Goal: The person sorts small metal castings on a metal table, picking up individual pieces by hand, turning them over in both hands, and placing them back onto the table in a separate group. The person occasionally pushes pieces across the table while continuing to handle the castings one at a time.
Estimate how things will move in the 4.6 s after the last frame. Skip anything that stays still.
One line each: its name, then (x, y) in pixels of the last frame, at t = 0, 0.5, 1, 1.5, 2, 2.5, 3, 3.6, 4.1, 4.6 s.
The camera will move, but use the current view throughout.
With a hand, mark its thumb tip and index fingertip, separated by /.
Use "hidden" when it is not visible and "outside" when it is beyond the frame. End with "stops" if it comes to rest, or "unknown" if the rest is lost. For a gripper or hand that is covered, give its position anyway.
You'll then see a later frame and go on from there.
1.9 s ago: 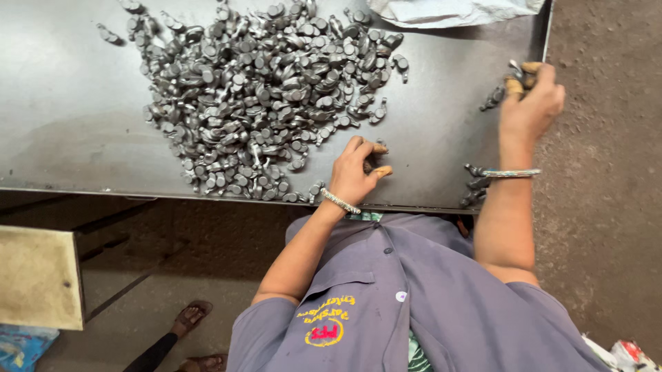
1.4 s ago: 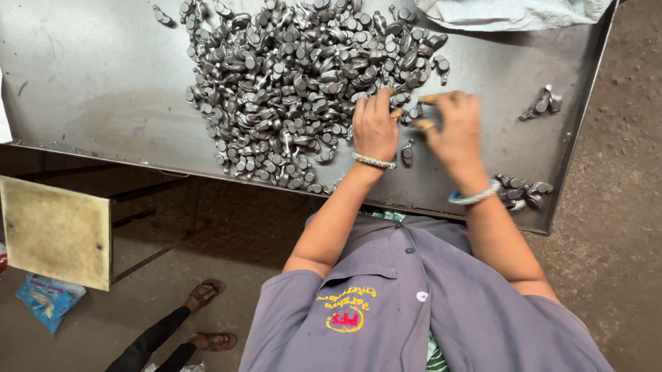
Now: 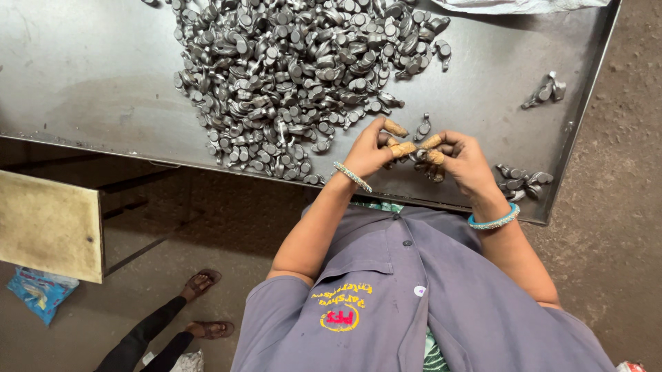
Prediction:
small metal casting: (423, 127) (423, 127) (436, 131) (465, 68) hidden hidden hidden hidden hidden hidden
small metal casting: hidden (411, 149) (411, 149) (411, 149) (423, 137) (423, 144) (446, 103) hidden hidden hidden
small metal casting: hidden hidden hidden hidden hidden hidden (411, 140) (427, 132) (424, 143) (427, 142)
left hand: (410, 149)/(405, 132) (394, 153)/(376, 132) (395, 156)/(386, 126) (393, 161)/(386, 132) (399, 158)/(395, 129) (411, 153)/(411, 141) (375, 139)/(368, 104) (409, 162)/(404, 119) (412, 146)/(403, 127) (420, 154)/(412, 142)
right hand: (430, 154)/(427, 148) (418, 125)/(446, 102) (438, 139)/(444, 119) (451, 110)/(468, 81) (427, 140)/(429, 122) (440, 144)/(432, 136) (442, 109)/(459, 91) (441, 131)/(445, 120) (436, 139)/(431, 129) (437, 132)/(434, 125)

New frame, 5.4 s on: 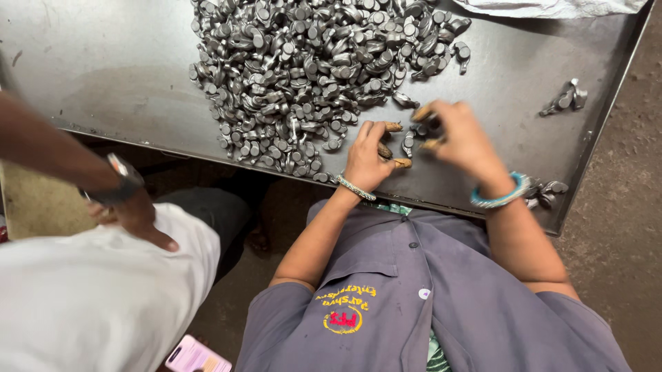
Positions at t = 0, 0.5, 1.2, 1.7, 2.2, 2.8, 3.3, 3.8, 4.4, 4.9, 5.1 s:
heap of small metal castings: (312, 74) (312, 74) (312, 74) (312, 74) (312, 74) (319, 70) (319, 60) (328, 62) (345, 50) stops
small metal casting: (405, 100) (405, 100) (405, 100) (409, 104) (411, 116) (413, 116) (413, 116) (413, 116) hidden hidden hidden
small metal casting: (410, 141) (438, 136) (472, 92) hidden hidden hidden hidden hidden hidden hidden hidden
small metal casting: hidden (422, 131) (424, 128) (444, 128) (455, 128) hidden hidden hidden hidden hidden hidden
left hand: (395, 159)/(389, 127) (424, 158)/(419, 125) (404, 136)/(403, 97) (400, 124)/(410, 94) (401, 135)/(401, 107) (294, 142)/(253, 102) (274, 163)/(247, 103) (340, 163)/(302, 112) (393, 121)/(381, 87) (312, 62)/(314, 58) (311, 60)/(314, 60)
right hand: (429, 148)/(422, 117) (447, 141)/(451, 123) (459, 102)/(479, 87) (455, 122)/(451, 113) (466, 121)/(460, 116) (360, 167)/(358, 148) (339, 174)/(297, 174) (395, 167)/(357, 165) (448, 137)/(429, 130) (412, 166)/(408, 145) (411, 153)/(408, 142)

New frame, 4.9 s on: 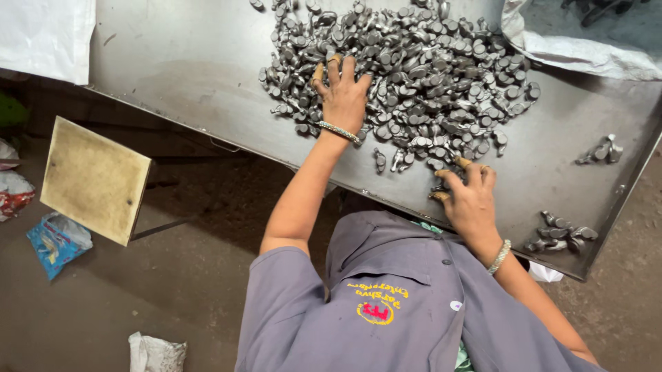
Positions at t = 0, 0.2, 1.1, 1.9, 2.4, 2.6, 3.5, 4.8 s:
small metal casting: hidden hidden (458, 153) (474, 178) (480, 186) (477, 183) (473, 181) (491, 181)
left hand: (362, 85)/(366, 82) (363, 83)/(365, 83) (439, 148)/(442, 141) (451, 168)/(461, 168) (455, 190)/(456, 169) (458, 187)/(456, 171) (456, 187)/(455, 168) (438, 184)/(437, 165)
right hand: (440, 196)/(439, 175) (440, 183)/(439, 171) (459, 171)/(484, 145) (482, 189)/(492, 168) (483, 191)/(500, 175) (483, 193)/(498, 173) (483, 194)/(497, 176) (489, 180)/(501, 173)

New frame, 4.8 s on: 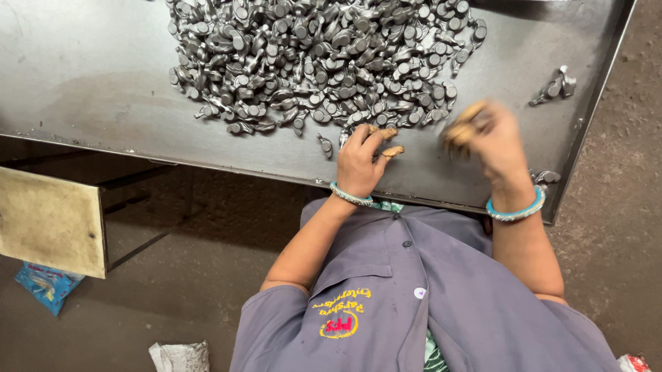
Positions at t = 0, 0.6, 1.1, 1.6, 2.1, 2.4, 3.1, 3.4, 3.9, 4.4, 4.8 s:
small metal casting: hidden hidden (416, 122) (418, 137) (447, 136) (432, 156) hidden hidden hidden hidden hidden
small metal casting: hidden hidden hidden hidden hidden hidden (427, 128) (445, 132) hidden hidden hidden
small metal casting: (326, 146) (326, 146) (326, 146) (326, 146) (326, 146) (326, 146) (327, 149) (339, 150) hidden hidden hidden
left hand: (399, 151)/(393, 132) (407, 143)/(410, 113) (411, 147)/(414, 123) (386, 152)/(385, 122) (390, 151)/(389, 122) (409, 159)/(410, 129) (346, 159)/(322, 122) (357, 159)/(331, 124) (361, 157)/(338, 120) (383, 158)/(364, 125) (407, 150)/(388, 117)
right hand: (450, 136)/(461, 126) (440, 147)/(448, 131) (450, 147)/(448, 138) (423, 148)/(429, 126) (457, 132)/(444, 125) (447, 146)/(437, 140) (420, 135)/(432, 123) (455, 131)/(444, 124) (417, 121)/(430, 90) (430, 157)/(419, 149) (437, 157)/(457, 138)

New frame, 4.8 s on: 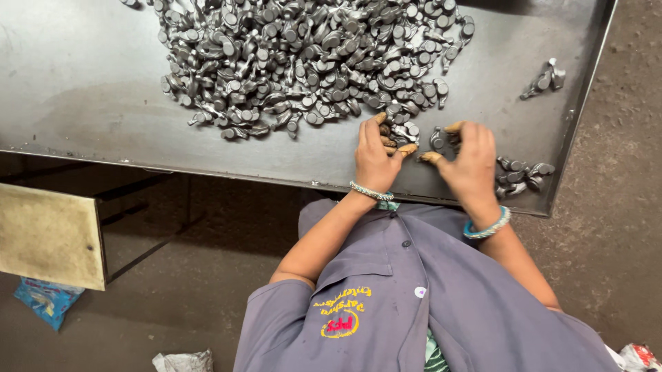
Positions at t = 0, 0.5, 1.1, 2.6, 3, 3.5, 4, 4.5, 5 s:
small metal casting: (440, 139) (449, 136) (467, 93) hidden hidden hidden hidden hidden hidden
small metal casting: hidden hidden hidden (427, 154) (443, 144) (426, 165) hidden hidden hidden
small metal casting: hidden hidden hidden hidden hidden (397, 152) (410, 138) (409, 145) (437, 109)
left hand: (402, 148)/(381, 117) (385, 130)/(379, 112) (383, 120)/(385, 113) (388, 158)/(389, 135) (393, 155)/(393, 134) (392, 157)/(389, 146) (398, 145)/(395, 140) (399, 138)/(402, 137) (376, 127)/(375, 121)
right hand: (432, 154)/(451, 135) (466, 135)/(452, 123) (467, 99)/(471, 77) (427, 168)/(429, 142) (454, 144)/(450, 131) (435, 162)/(428, 154) (425, 138)/(417, 120) (424, 142)/(421, 137) (422, 122)/(433, 104)

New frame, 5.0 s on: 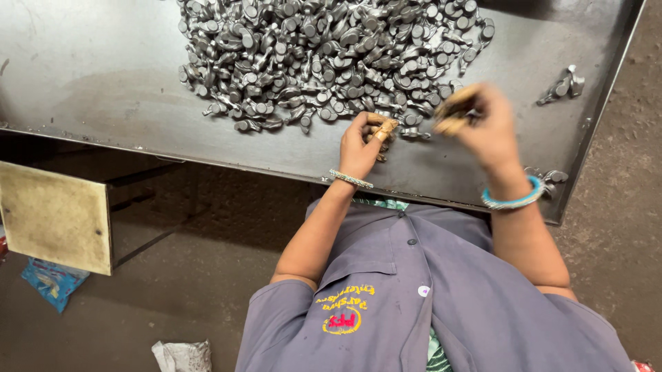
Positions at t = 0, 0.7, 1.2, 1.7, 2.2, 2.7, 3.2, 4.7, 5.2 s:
small metal casting: (414, 133) (420, 145) hidden hidden hidden hidden hidden hidden hidden
small metal casting: hidden hidden (413, 119) (445, 132) (449, 127) hidden hidden hidden hidden
small metal casting: hidden hidden hidden hidden hidden (419, 125) (432, 136) hidden hidden
small metal casting: hidden hidden hidden hidden hidden (396, 142) (394, 139) (439, 148) hidden
left hand: (387, 127)/(386, 121) (407, 152)/(411, 135) (391, 136)/(381, 107) (390, 139)/(390, 101) (397, 144)/(395, 115) (395, 150)/(393, 130) (389, 144)/(379, 109) (404, 150)/(394, 121) (402, 149)/(396, 119)
right hand: (435, 124)/(447, 106) (440, 137)/(437, 133) (409, 133)/(416, 106) (457, 131)/(450, 119) (461, 128)/(461, 105) (423, 135)/(427, 120) (432, 140)/(442, 128) (452, 148)/(449, 135) (438, 101)/(459, 77)

